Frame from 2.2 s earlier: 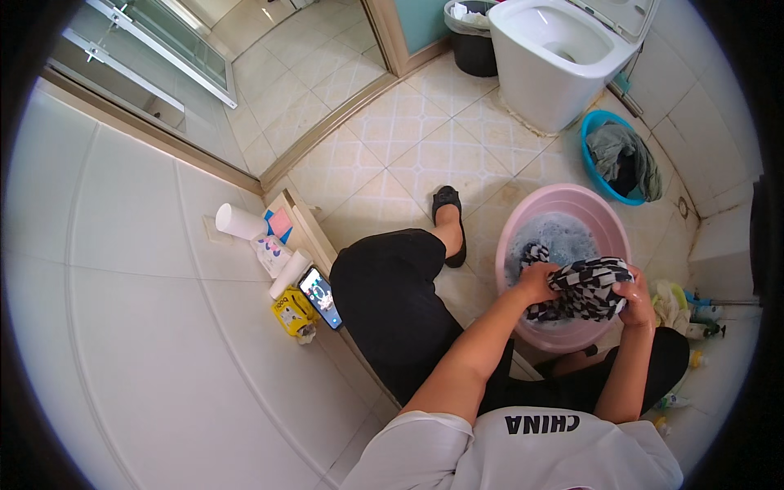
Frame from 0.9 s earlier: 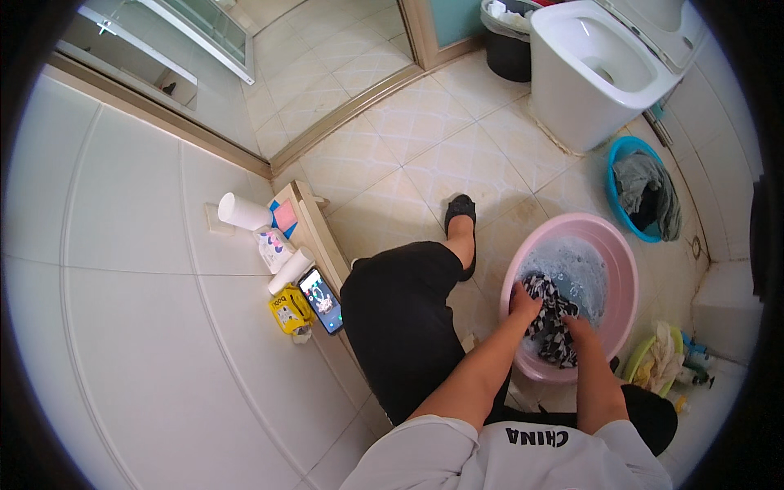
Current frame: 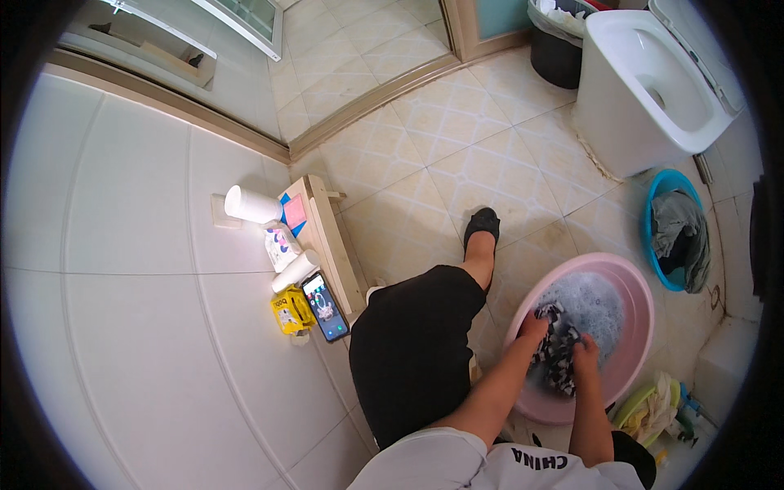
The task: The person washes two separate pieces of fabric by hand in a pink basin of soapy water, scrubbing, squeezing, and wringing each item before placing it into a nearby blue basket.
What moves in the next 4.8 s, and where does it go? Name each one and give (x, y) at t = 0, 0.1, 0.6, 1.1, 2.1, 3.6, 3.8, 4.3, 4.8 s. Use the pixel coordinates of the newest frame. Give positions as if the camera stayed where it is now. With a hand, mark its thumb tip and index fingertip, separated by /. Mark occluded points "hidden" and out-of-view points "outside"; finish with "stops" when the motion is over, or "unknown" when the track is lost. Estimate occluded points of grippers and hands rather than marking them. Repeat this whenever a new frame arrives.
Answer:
black-and-white checkered garment: (557, 345) (555, 341) (561, 329) (566, 342) (566, 350) (568, 356) (563, 345) (566, 325) (573, 334)
left hand: (547, 315)/(538, 309) (547, 306)/(544, 303) (564, 310)/(562, 320) (569, 316)/(552, 308) (572, 322)/(576, 335) (582, 326)/(570, 325) (560, 330)/(548, 302) (556, 296)/(572, 306) (576, 304)/(579, 312)
right hand: (576, 345)/(576, 334) (564, 360)/(564, 351) (554, 334)/(567, 330) (574, 336)/(590, 327) (588, 320)/(600, 319) (602, 324)/(602, 328) (582, 336)/(601, 332) (549, 351)/(557, 335) (591, 323)/(596, 325)

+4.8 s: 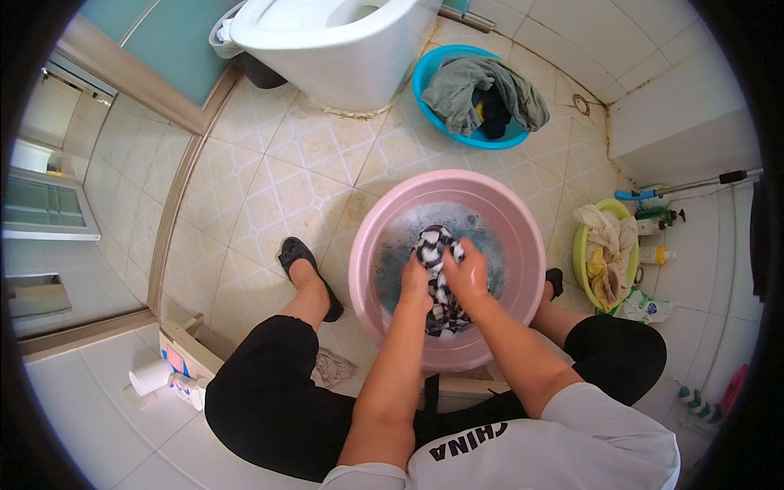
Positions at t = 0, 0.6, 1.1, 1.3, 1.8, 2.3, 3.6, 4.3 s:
black-and-white checkered garment: (440, 272) (463, 281) (445, 285) (475, 271) (510, 264) (452, 268) (473, 267) (450, 284)
left hand: (419, 246)/(433, 248) (450, 299)/(421, 256) (421, 274)/(413, 264) (480, 303)/(483, 283) (528, 289)/(523, 265) (409, 263)/(402, 231) (485, 250)/(470, 241) (441, 298)/(438, 273)
right hand: (443, 251)/(454, 245) (490, 250)/(476, 257) (468, 274)/(471, 262) (502, 247)/(473, 248) (489, 246)/(482, 237) (483, 234)/(481, 231) (484, 239)/(463, 242) (454, 309)/(455, 265)

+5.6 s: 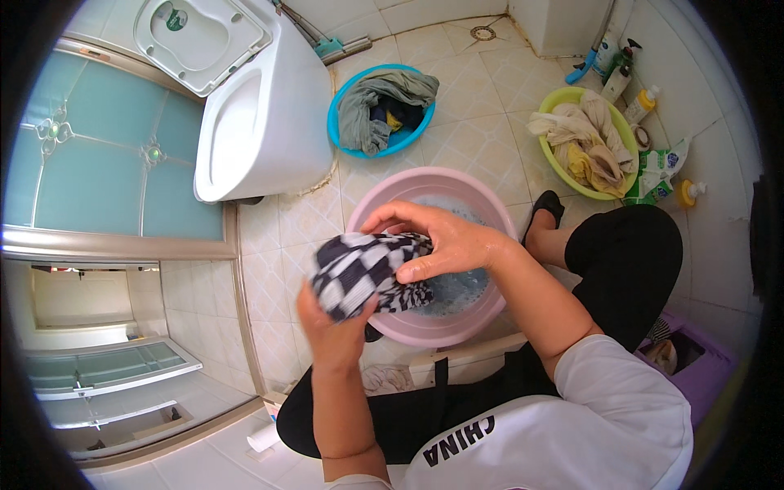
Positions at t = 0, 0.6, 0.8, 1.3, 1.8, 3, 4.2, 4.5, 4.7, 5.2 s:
black-and-white checkered garment: (368, 274) (295, 252) (297, 256) (384, 237) (394, 262) (379, 283) (391, 281) (395, 308) (399, 319) (445, 301)
left hand: (369, 294)/(330, 263) (279, 301)/(246, 250) (289, 300)/(239, 251) (382, 210)/(368, 197) (332, 250)/(378, 204) (369, 245)/(350, 246) (340, 225)/(340, 219) (356, 213)/(363, 233) (369, 224)/(367, 238) (401, 245)/(389, 252)
right hand: (400, 281)/(372, 227) (385, 316)/(366, 254) (386, 313)/(368, 258) (367, 299)/(354, 263) (417, 254)/(393, 283) (374, 309)/(389, 262) (385, 256)/(377, 278) (368, 290)/(369, 297) (367, 296)/(372, 306) (369, 309)/(366, 305)

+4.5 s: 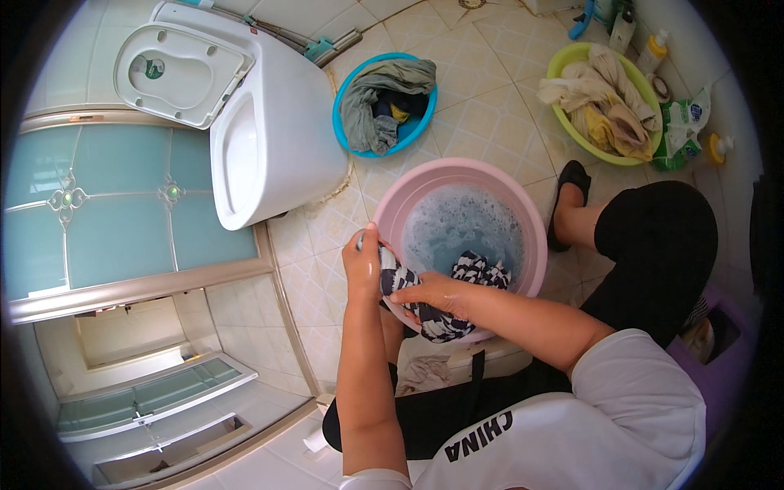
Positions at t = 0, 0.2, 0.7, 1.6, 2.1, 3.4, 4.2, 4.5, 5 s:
black-and-white checkered garment: (423, 312) (429, 322) (477, 295) (412, 239) (296, 221) (328, 225) (402, 212) (377, 188) (363, 218)
left hand: (372, 223)/(383, 241) (388, 230)/(389, 243) (424, 245)/(414, 253) (447, 303)/(406, 288) (392, 273)/(369, 254) (342, 234)/(340, 220) (394, 246)/(338, 198) (386, 264)/(316, 228) (360, 234)/(319, 219)
right hand: (393, 299)/(396, 304) (394, 303)/(401, 312) (401, 311)/(399, 307) (391, 273)/(397, 260) (273, 261)/(286, 260) (383, 320)/(385, 288) (362, 278)/(363, 251) (319, 253)/(339, 229) (303, 275)/(301, 240)

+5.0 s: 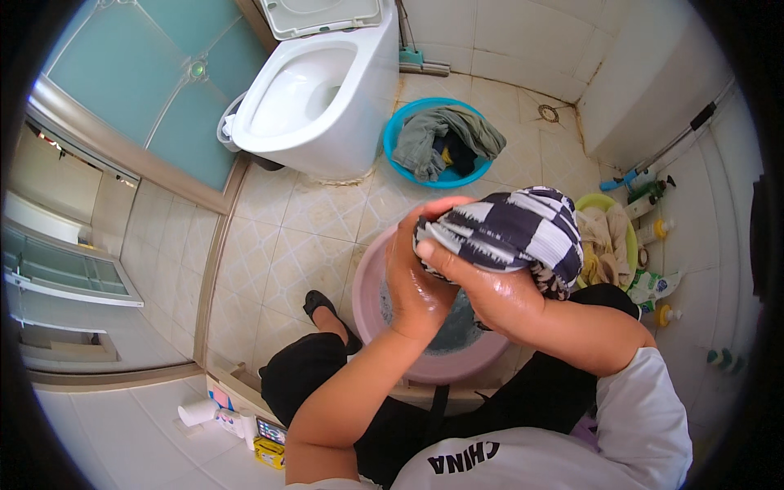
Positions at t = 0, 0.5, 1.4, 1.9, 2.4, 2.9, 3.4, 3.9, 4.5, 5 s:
black-and-white checkered garment: (508, 235) (499, 227) (505, 238) (514, 211) (503, 220) (495, 232) (489, 219) (509, 210) (520, 199) (504, 210)
left hand: (463, 243)/(440, 208) (478, 316)/(471, 257) (482, 307)/(464, 220) (485, 280)/(431, 207) (458, 263)/(436, 210) (471, 303)/(464, 242) (460, 327)/(466, 227) (467, 275)/(439, 206) (442, 233)/(435, 196) (459, 257)/(430, 214)
right hand: (426, 250)/(432, 216) (438, 296)/(435, 271) (439, 305)/(440, 259) (435, 220)/(427, 212) (420, 245)/(412, 225) (439, 274)/(417, 269) (462, 318)/(423, 245) (442, 254)/(426, 225) (448, 197)/(434, 204) (431, 229)/(428, 204)

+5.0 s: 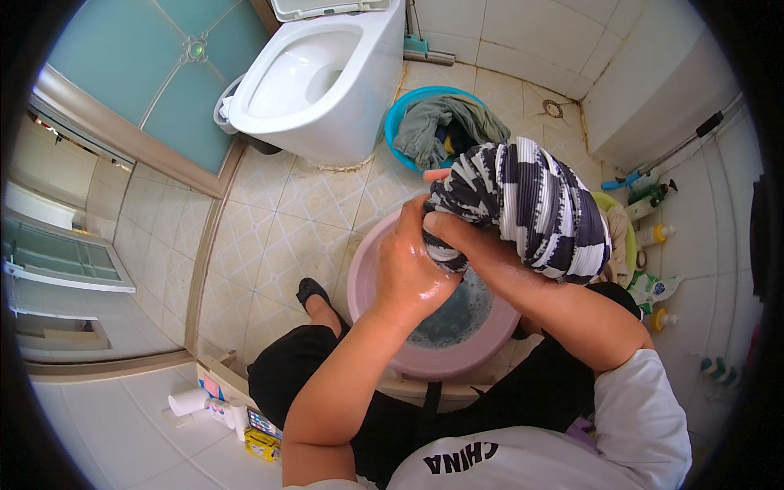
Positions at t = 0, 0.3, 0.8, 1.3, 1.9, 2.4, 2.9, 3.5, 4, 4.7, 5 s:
black-and-white checkered garment: (514, 202) (512, 214) (513, 214) (507, 205) (551, 153) (557, 162) (537, 182) (521, 173) (488, 267) (487, 344) (489, 353)
left hand: (464, 249)/(436, 202) (477, 277)/(455, 215) (482, 284)/(459, 234) (479, 286)/(469, 227) (426, 225)/(452, 223) (432, 223)/(458, 209) (421, 201)/(444, 197) (449, 236)/(467, 209) (395, 200)/(433, 188) (420, 246)/(403, 281) (465, 310)/(462, 312)
right hand: (438, 218)/(435, 192) (435, 240)/(430, 214) (438, 250)/(433, 217) (442, 238)/(442, 203) (485, 152)/(476, 147) (491, 167)/(469, 170) (461, 189)/(451, 183) (485, 188)/(493, 162) (425, 252)/(427, 219) (425, 346)/(406, 319) (443, 349)/(424, 333)

